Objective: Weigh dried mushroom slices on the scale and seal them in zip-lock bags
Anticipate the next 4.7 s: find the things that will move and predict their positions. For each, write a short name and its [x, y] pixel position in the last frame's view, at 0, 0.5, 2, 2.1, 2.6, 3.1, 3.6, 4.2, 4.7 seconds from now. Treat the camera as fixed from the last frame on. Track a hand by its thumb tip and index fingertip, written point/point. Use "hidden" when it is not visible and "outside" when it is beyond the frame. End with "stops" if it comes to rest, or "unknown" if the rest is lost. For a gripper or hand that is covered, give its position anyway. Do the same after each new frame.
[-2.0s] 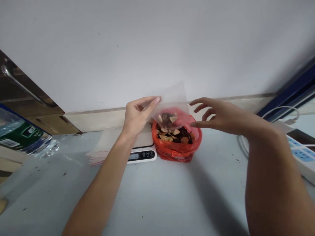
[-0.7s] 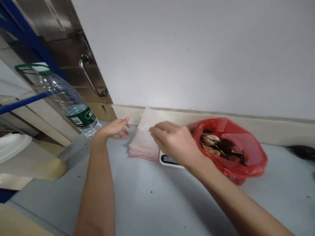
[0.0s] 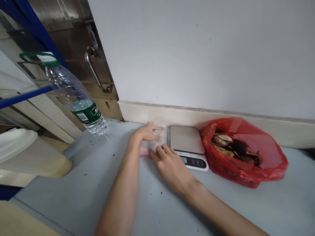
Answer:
clear zip-lock bag: [154, 142] [173, 138] stops
bunch of dried mushroom slices: hidden hidden hidden hidden hidden [233, 140] [242, 139] [255, 131] [248, 123]
left hand: [161, 140]/[163, 129] [163, 134]/[165, 126] [183, 148]/[185, 148] [183, 148]/[184, 148] [180, 142]/[182, 144] [181, 154]/[179, 122] [182, 154]/[181, 121] [180, 144]/[177, 121] [183, 141]/[176, 125]
right hand: [158, 158]/[150, 153] [195, 162]/[184, 160] [245, 151]/[231, 148] [243, 148]/[230, 148] [236, 143]/[231, 138] [226, 148]/[220, 139] [237, 142]/[229, 136] [247, 132]/[238, 126] [239, 126]/[234, 118]

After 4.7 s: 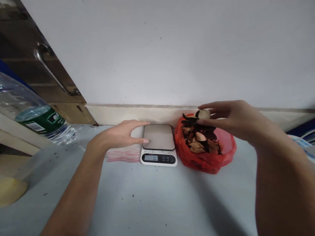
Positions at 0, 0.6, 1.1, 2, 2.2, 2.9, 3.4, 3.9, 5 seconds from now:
clear zip-lock bag: [124, 150] [124, 150] [124, 150] [128, 136] [136, 131] [144, 135] [142, 131] [141, 137] [144, 128]
bunch of dried mushroom slices: [199, 118] [159, 136] [157, 136] [157, 136] [157, 136] [157, 136] [157, 136] [159, 137] [146, 131]
left hand: [149, 142]/[148, 125] [150, 149]/[148, 146] [134, 146]/[130, 142] [127, 134]/[126, 136] [137, 126]/[133, 123] [143, 125]/[139, 120] [154, 151]/[152, 106] [146, 155]/[146, 124] [156, 139]/[152, 108]
right hand: [196, 121]/[193, 114] [162, 136]/[162, 124] [186, 122]/[181, 117] [199, 122]/[189, 118] [166, 124]/[158, 124] [154, 128]/[157, 138] [149, 123]/[155, 123] [164, 142]/[154, 136] [159, 133]/[155, 133]

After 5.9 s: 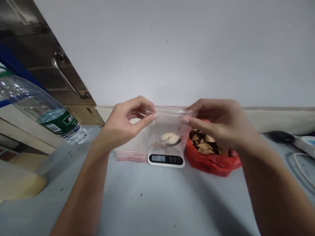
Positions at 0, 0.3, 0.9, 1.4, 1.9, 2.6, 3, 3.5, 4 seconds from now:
clear zip-lock bag: [168, 129] [172, 131] [169, 136] [169, 135] [186, 131] [269, 156] [267, 165] stops
bunch of dried mushroom slices: [168, 140] [175, 139] [172, 139] [170, 141] [173, 133] hidden hidden hidden [256, 151]
left hand: [157, 115]/[153, 113] [158, 114]/[154, 115] [169, 123]/[171, 129] [154, 118]/[153, 126] [166, 111]/[169, 117] [212, 168]/[209, 160] [210, 162]/[206, 162] [190, 146]/[192, 149] [178, 142]/[177, 141]
right hand: [175, 120]/[187, 125] [182, 117]/[194, 118] [173, 124]/[172, 129] [187, 120]/[183, 121] [197, 135]/[184, 116] [256, 165]/[238, 150] [232, 130]/[236, 133] [204, 147]/[200, 137] [212, 138]/[207, 134]

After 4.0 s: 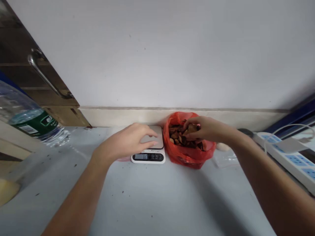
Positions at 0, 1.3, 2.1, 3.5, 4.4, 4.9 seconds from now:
clear zip-lock bag: hidden hidden hidden [120, 136] [126, 130] [133, 138]
bunch of dried mushroom slices: [191, 131] [148, 132] [150, 133] [147, 136] [147, 136] [147, 133]
left hand: [155, 140]/[156, 140] [135, 144]/[136, 131] [134, 143]/[137, 130] [121, 127]/[123, 123] [129, 142]/[129, 118] [134, 153]/[138, 131]
right hand: [187, 136]/[183, 133] [144, 131]/[146, 130] [155, 129]/[155, 129] [163, 127]/[157, 123] [149, 137]/[148, 128] [151, 137]/[145, 134]

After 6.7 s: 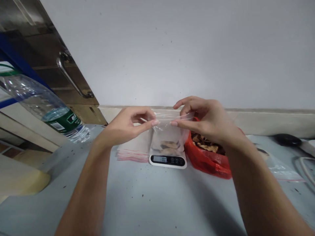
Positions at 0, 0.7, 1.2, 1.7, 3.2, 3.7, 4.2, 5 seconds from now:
clear zip-lock bag: [169, 133] [168, 136] [169, 130] [188, 136] [281, 166] stops
clear zip-lock bag: hidden hidden hidden hidden hidden hidden [136, 144] [142, 133]
bunch of dried mushroom slices: [169, 146] [165, 141] [162, 137] [176, 149] hidden hidden hidden hidden
bunch of dried mushroom slices: hidden hidden hidden hidden [202, 137] [195, 130] [184, 133] [166, 138]
left hand: [159, 121]/[156, 123] [166, 120]/[160, 127] [152, 113]/[144, 118] [196, 117]/[195, 118] [190, 141]/[191, 142] [162, 140]/[164, 134] [141, 148]/[145, 135] [151, 119]/[144, 114]
right hand: [167, 122]/[185, 124] [169, 121]/[168, 127] [195, 117]/[194, 119] [190, 139]/[191, 140] [212, 148]/[199, 144] [191, 136]/[187, 135] unknown

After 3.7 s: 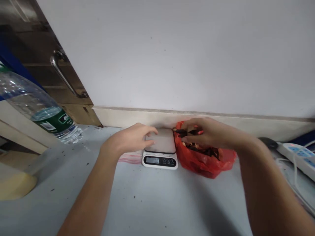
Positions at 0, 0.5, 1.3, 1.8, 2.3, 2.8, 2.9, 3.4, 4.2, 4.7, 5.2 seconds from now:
clear zip-lock bag: hidden [130, 146] [136, 135] [156, 127] [144, 133] [143, 141] [144, 141] [144, 130] [156, 130] [161, 136] [163, 138]
bunch of dried mushroom slices: [186, 132] [176, 135] [159, 140] [159, 140] [159, 140] [165, 138] [164, 136] [141, 132] [150, 141] [159, 143] [163, 145]
left hand: [155, 142]/[157, 136] [135, 150]/[140, 137] [145, 122]/[139, 117] [159, 147]/[156, 105] [145, 143]/[146, 124] [142, 156]/[146, 135] [144, 155]/[147, 137] [150, 138]/[147, 124] [153, 129]/[153, 111] [156, 122]/[154, 128] [155, 124]/[149, 130]

